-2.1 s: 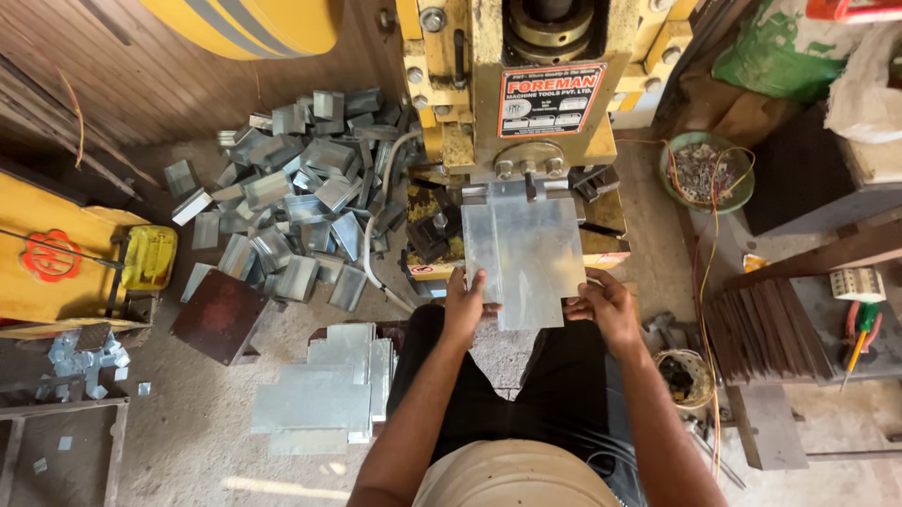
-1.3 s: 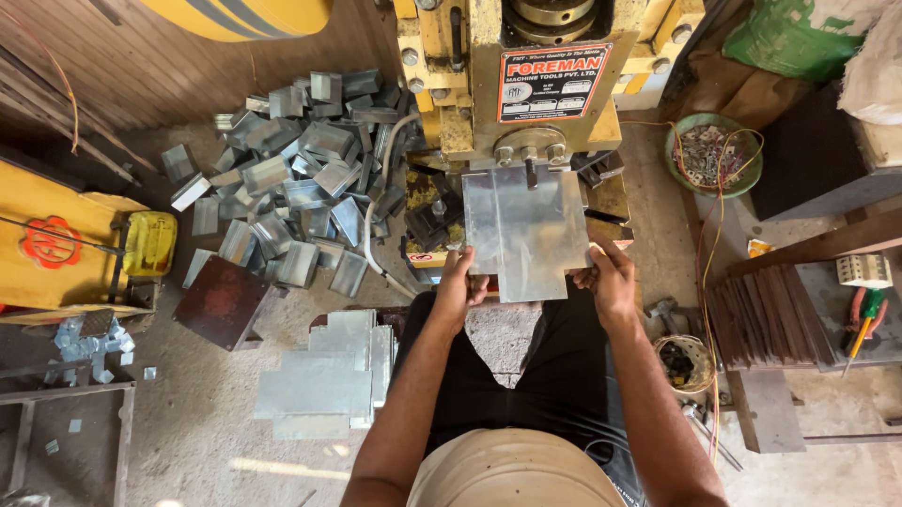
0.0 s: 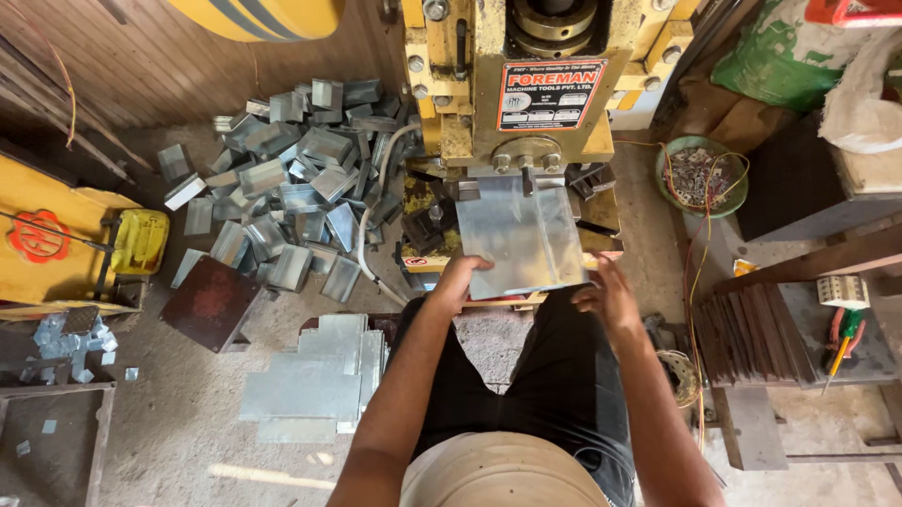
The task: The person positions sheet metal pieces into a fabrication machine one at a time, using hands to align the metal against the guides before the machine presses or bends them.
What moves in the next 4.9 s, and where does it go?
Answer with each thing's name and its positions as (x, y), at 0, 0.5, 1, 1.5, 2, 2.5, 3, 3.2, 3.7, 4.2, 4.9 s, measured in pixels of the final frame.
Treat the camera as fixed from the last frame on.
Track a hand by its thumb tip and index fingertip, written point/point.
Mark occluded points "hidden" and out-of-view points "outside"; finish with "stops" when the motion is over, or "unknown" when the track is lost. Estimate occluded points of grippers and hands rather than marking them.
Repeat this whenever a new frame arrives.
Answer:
notched galvanized metal sheet: (520, 239) (514, 226) (517, 225) (515, 216) (518, 218) (516, 212) (514, 213) (523, 199) (540, 273) (515, 202) (519, 196)
left hand: (489, 253)/(492, 247) (466, 271)/(437, 252) (459, 254)/(441, 253) (449, 243)/(498, 271) (483, 257)/(481, 257) (477, 248)/(480, 249) (507, 279)/(503, 292) (518, 229)/(525, 250) (507, 282)/(502, 308) (489, 242)/(449, 231) (482, 230)/(458, 229)
right hand: (603, 262)/(592, 258) (604, 248)/(568, 251) (616, 239)/(571, 245) (587, 213)/(570, 217) (533, 263)/(514, 272) (529, 254)/(514, 262) (531, 256)/(520, 263) (557, 258)/(538, 266) (596, 240)/(559, 235) (544, 242)/(569, 205) (552, 225)/(569, 199)

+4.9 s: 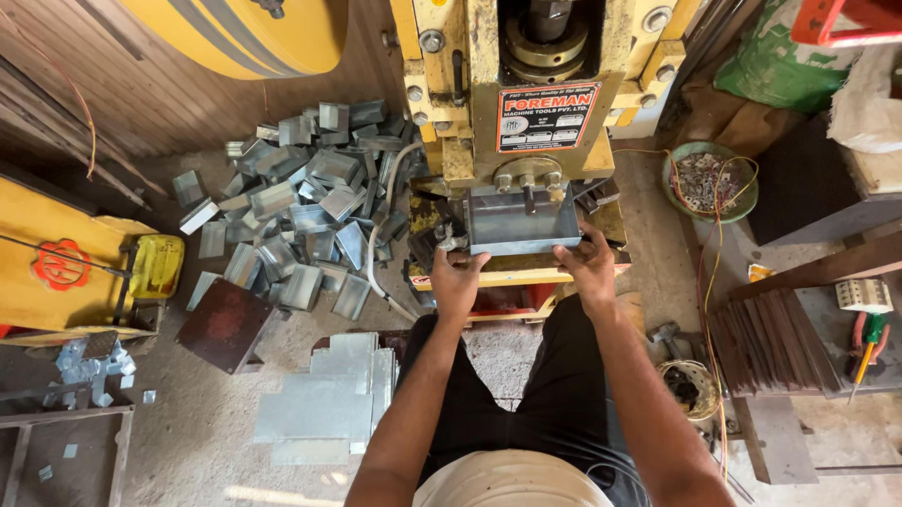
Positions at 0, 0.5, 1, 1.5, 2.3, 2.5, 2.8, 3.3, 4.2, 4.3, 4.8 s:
notched galvanized metal sheet: (523, 223) (524, 223) (524, 287) (375, 350) hidden hidden hidden (308, 128) stops
notched galvanized metal sheet: (313, 410) (313, 410) (313, 410) (313, 410) (303, 428) (304, 432) (282, 393) (485, 330) (521, 261) (521, 258) (531, 235)
left hand: (488, 254)/(464, 254) (499, 255)/(463, 231) (471, 307)/(474, 315) (345, 367)/(346, 363) (309, 449)/(280, 475) (290, 463)/(274, 499) (275, 417)/(238, 432) (456, 384)/(448, 385) (475, 281)/(470, 274) (469, 278)/(469, 276) (441, 274)/(482, 291)
right hand: (557, 249)/(574, 222) (553, 242)/(574, 208) (569, 288)/(584, 275) (480, 383)/(473, 376) (503, 362)/(495, 359) (494, 359)/(487, 357) (492, 361)/(485, 361) (601, 311)/(568, 343) (577, 269)/(586, 241) (576, 270)/(584, 242) (619, 247)/(588, 248)

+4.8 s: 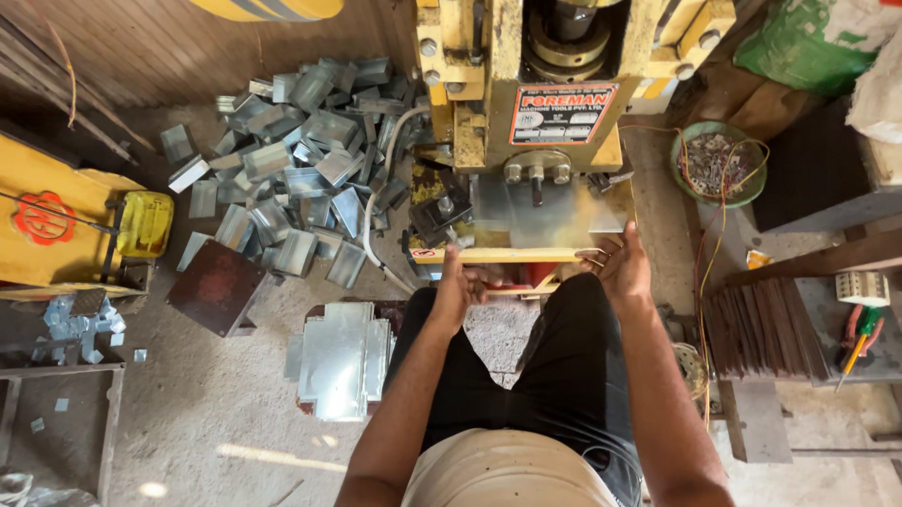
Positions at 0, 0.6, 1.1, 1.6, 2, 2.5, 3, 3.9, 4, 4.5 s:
notched galvanized metal sheet: (543, 211) (541, 224) (543, 255) (536, 234) (528, 224) (528, 219) (526, 212) (521, 211) (522, 213) (533, 207)
left hand: (448, 249)/(489, 267) (500, 282)/(529, 280) (532, 291)/(544, 286) (491, 247)/(493, 248) (479, 259)/(471, 255) (453, 240)/(479, 252) (466, 242)/(514, 270) (480, 256)/(490, 269) (489, 278)/(501, 292) (530, 216)/(545, 248)
right hand: (633, 226)/(601, 226) (597, 260)/(592, 258) (556, 350)/(537, 361) (608, 259)/(577, 269) (609, 251)/(571, 254) (630, 237)/(579, 244) (598, 215)/(588, 214) (534, 256)/(530, 255) (534, 257)/(530, 257) (582, 268)/(568, 273)

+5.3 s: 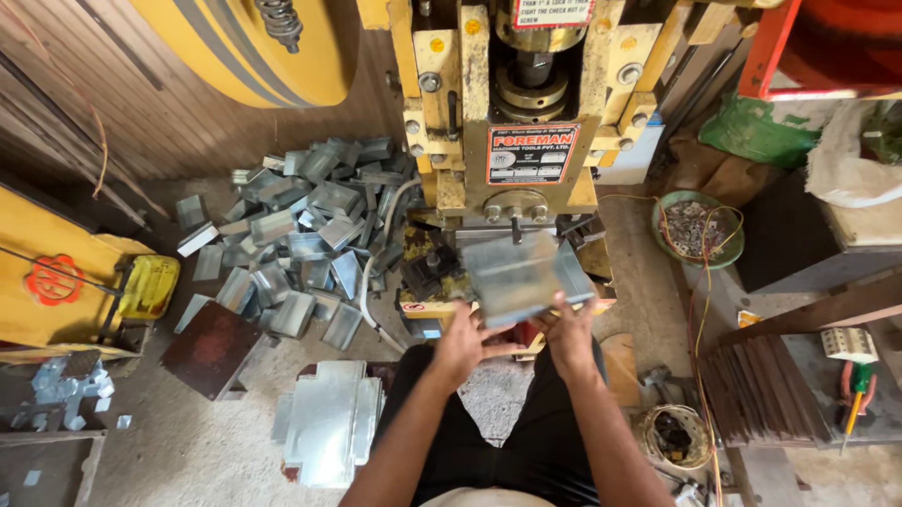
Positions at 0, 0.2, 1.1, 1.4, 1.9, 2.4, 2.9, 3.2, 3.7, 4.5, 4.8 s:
notched galvanized metal sheet: (524, 277) (503, 267) (499, 240) (504, 240) (462, 341) (389, 393) (267, 135) (284, 150) stops
left hand: (460, 301)/(480, 293) (484, 302)/(454, 282) (475, 271)/(441, 265) (477, 282)/(454, 254) (415, 354)/(424, 377) (376, 407)/(378, 407) (291, 297)/(286, 288) (294, 453)/(257, 487) (299, 468)/(268, 489) (372, 444)/(342, 417) (370, 452)/(344, 417)
right hand: (559, 294)/(572, 281) (521, 300)/(553, 274) (527, 272)/(555, 251) (539, 266)/(553, 245) (516, 372)/(527, 360) (439, 393)/(450, 361) (489, 376)/(473, 369) (497, 378)/(482, 371) (478, 390)/(465, 385) (481, 400)/(471, 396) (490, 399)/(479, 396)

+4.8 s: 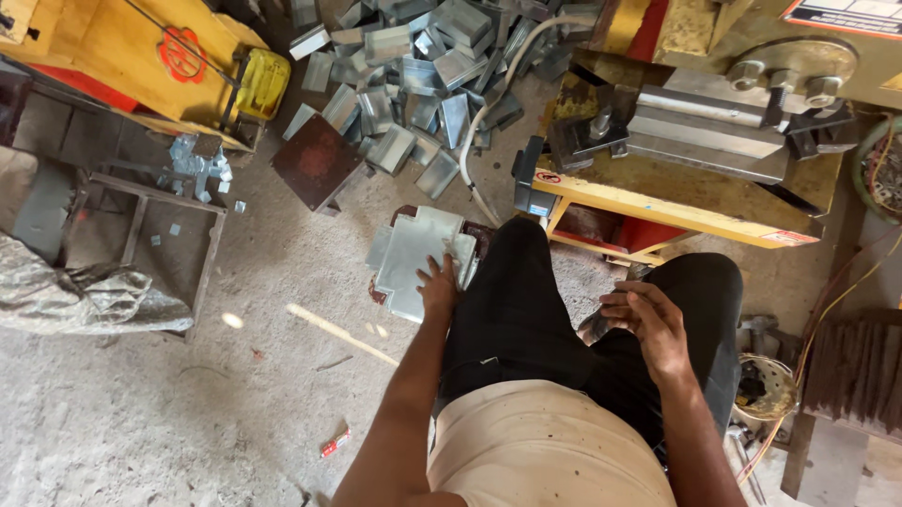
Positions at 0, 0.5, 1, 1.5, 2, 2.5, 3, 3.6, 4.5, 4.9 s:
notched galvanized metal sheet: (419, 259) (410, 266) (410, 266) (409, 266) (408, 261) (424, 245) (497, 194) (711, 189) (708, 173) (744, 147)
left hand: (462, 293)/(446, 254) (399, 301)/(361, 284) (369, 307)/(349, 311) (365, 297)/(337, 293) (357, 278)/(330, 276) (392, 237)/(371, 221) (413, 220)/(392, 212) (611, 218)/(608, 202) (628, 160)/(639, 182) (600, 139)/(629, 161)
right hand: (635, 295)/(618, 286) (625, 294)/(610, 286) (613, 292)/(598, 285) (609, 291)/(595, 285) (610, 289)/(595, 282) (594, 291)/(580, 286) (569, 275)/(559, 254) (721, 253)/(722, 241) (753, 232)/(789, 210) (882, 221)/(820, 191)

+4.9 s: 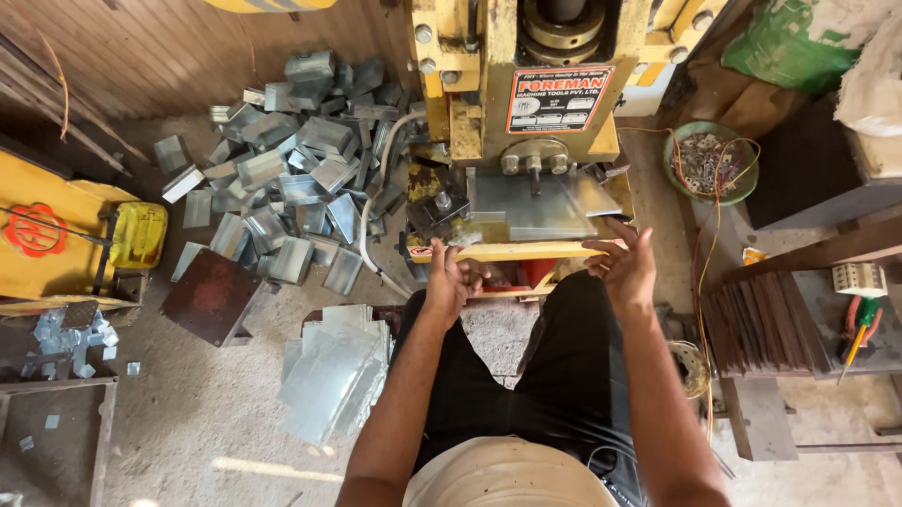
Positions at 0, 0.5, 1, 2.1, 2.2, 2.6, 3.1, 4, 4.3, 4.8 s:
notched galvanized metal sheet: (540, 206) (561, 217) (535, 236) (543, 191) (542, 204) (560, 209) (523, 216) (555, 235) (553, 248) (524, 197)
left hand: (430, 236)/(469, 240) (472, 272)/(522, 276) (499, 266)/(480, 247) (445, 240)/(488, 265) (450, 243)/(480, 248) (485, 248)/(515, 280) (486, 248)/(473, 237) (541, 255)/(544, 287) (451, 217)/(495, 234) (487, 229)/(466, 218)
right hand: (646, 231)/(607, 219) (572, 269)/(571, 253) (617, 260)/(596, 258) (635, 230)/(585, 234) (623, 207)/(580, 224) (578, 242)/(575, 231) (545, 259)/(536, 261) (616, 252)/(578, 247) (604, 240)/(601, 219) (550, 226)/(576, 185)

